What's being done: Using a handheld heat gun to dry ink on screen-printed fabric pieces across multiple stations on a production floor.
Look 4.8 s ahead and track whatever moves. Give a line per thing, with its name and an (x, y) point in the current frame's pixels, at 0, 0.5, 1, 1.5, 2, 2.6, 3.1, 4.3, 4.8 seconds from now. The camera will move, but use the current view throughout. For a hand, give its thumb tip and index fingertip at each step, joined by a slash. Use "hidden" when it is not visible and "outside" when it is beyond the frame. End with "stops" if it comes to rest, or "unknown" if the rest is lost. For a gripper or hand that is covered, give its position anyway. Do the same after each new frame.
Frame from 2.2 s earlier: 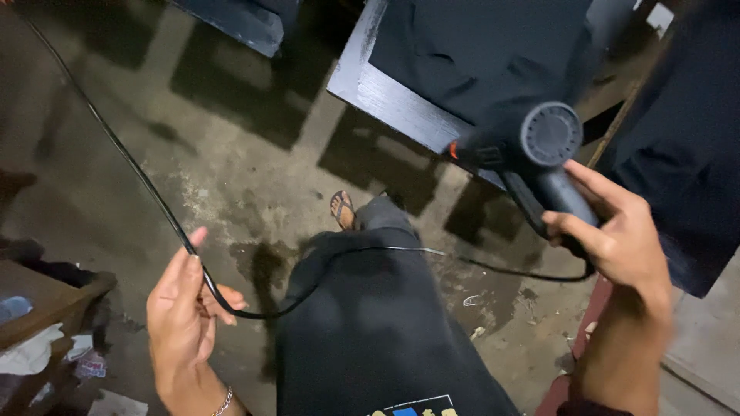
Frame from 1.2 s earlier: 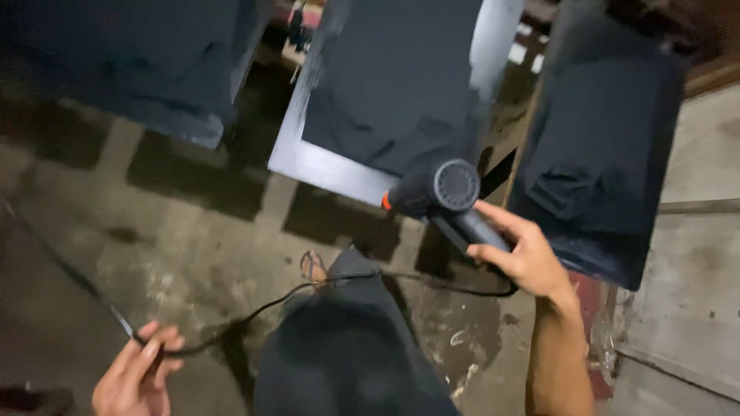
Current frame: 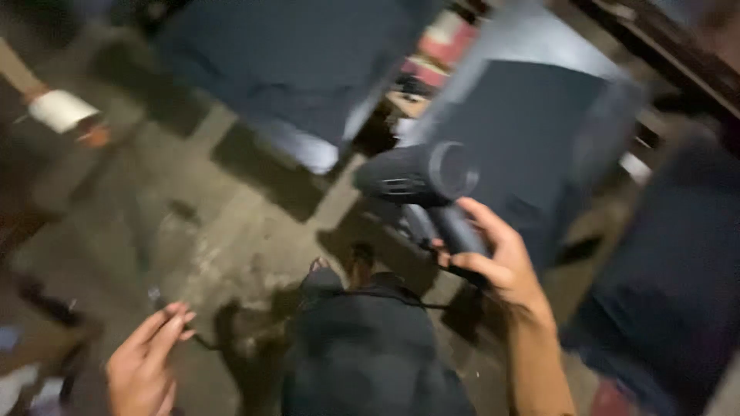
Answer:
black heat gun: (430, 185) (303, 98) (174, 17) (242, 64) (325, 142) (212, 37) outside outside outside
black and cream power cord with white connector: (160, 303) (88, 209) (10, 152) (3, 142) (4, 126) outside outside outside outside
left hand: (177, 317)/(180, 307) (104, 259)/(115, 255) (10, 204)/(37, 195) outside/(26, 172) outside/(27, 168) outside/(10, 178) outside outside outside
right hand: (450, 257)/(454, 201) (331, 153)/(329, 106) (196, 71)/(198, 27) (248, 116)/(265, 73) (312, 198)/(339, 148) (219, 89)/(232, 44) (159, 5)/outside (106, 24)/outside (75, 6)/outside

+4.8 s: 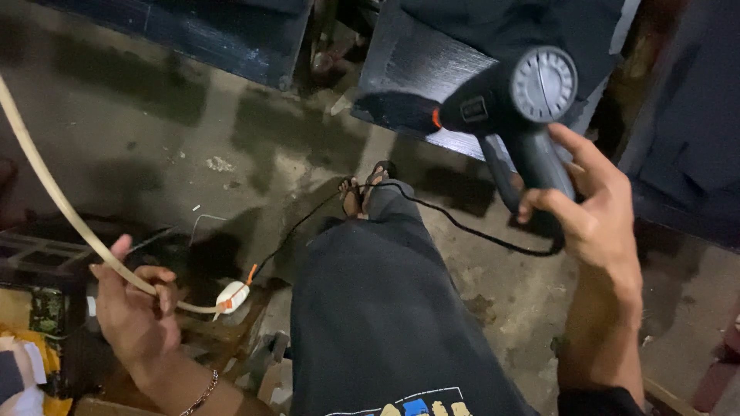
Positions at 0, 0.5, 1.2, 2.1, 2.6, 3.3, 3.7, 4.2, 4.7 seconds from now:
black heat gun: (518, 110) (489, 120) (591, 160) (645, 194) (671, 203) (632, 148) (567, 115) (595, 129) (422, 94)
black and cream power cord with white connector: (180, 305) (190, 299) (250, 263) (284, 254) (287, 256) (271, 271) (252, 287) (244, 280) (204, 297)
left hand: (98, 267)/(136, 242) (112, 267)/(156, 271) (175, 211)/(215, 231) (208, 196)/(248, 216) (210, 198)/(249, 217) (192, 220)/(230, 238) (171, 244)/(210, 253) (163, 233)/(202, 245) (137, 255)/(180, 262)
right hand: (530, 193)/(543, 125) (513, 204)/(521, 133) (596, 240)/(616, 185) (644, 268)/(665, 216) (655, 275)/(684, 226) (622, 227)/(649, 171) (576, 196)/(591, 134) (591, 207)/(610, 145) (466, 172)/(460, 104)

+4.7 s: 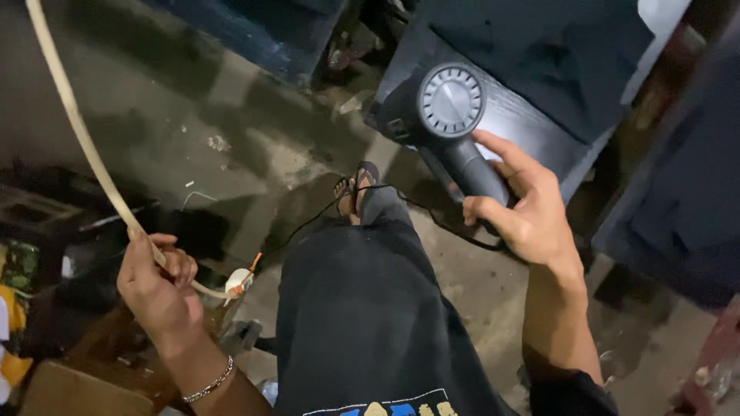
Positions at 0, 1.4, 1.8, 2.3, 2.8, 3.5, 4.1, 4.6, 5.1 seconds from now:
black heat gun: (439, 120) (213, 123) (214, 153) (216, 161) (219, 168) (212, 203) (211, 220) (209, 192) (245, 123)
black and cream power cord with white connector: (192, 283) (111, 100) (143, 99) (153, 103) (150, 100) (158, 100) (163, 99) (162, 89) (168, 137)
left hand: (132, 232)/(173, 244) (113, 99)/(114, 106) (142, 101)/(132, 105) (153, 103)/(142, 108) (148, 100)/(145, 106) (159, 104)/(146, 105) (165, 102)/(159, 104) (164, 93)/(154, 97) (173, 136)/(167, 144)
right hand: (469, 202)/(474, 136) (198, 144)/(219, 132) (193, 166)/(215, 161) (192, 172)/(215, 169) (192, 179)/(217, 178) (182, 207)/(207, 213) (182, 221)/(203, 228) (178, 197)/(201, 202) (238, 144)/(252, 127)

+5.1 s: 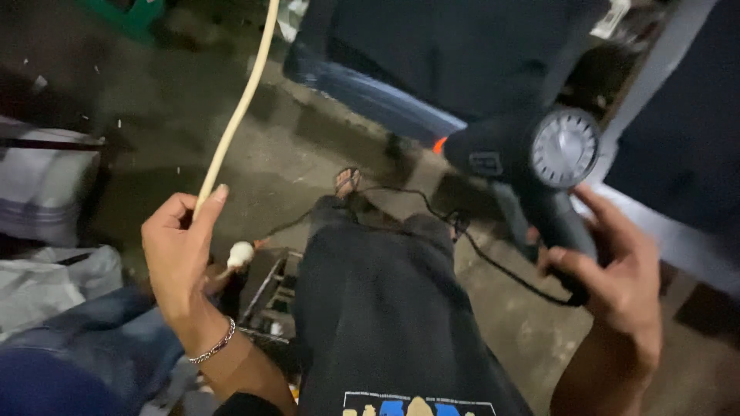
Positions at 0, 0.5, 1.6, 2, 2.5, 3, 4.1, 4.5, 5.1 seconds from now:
black heat gun: (534, 164) (438, 54) outside outside outside outside (575, 53) (416, 44) (248, 70)
black and cream power cord with white connector: (206, 194) (198, 177) outside outside outside (507, 21) (244, 136) (179, 170) (124, 193)
left hand: (222, 188)/(211, 223) (206, 173)/(209, 175) outside outside outside outside (258, 143)/(268, 165) (192, 171)/(199, 203) (135, 191)/(147, 212)
right hand: (552, 254)/(571, 186) (465, 146)/(471, 64) outside outside outside outside (584, 168)/(630, 77) (440, 155)/(463, 65) (287, 162)/(288, 83)

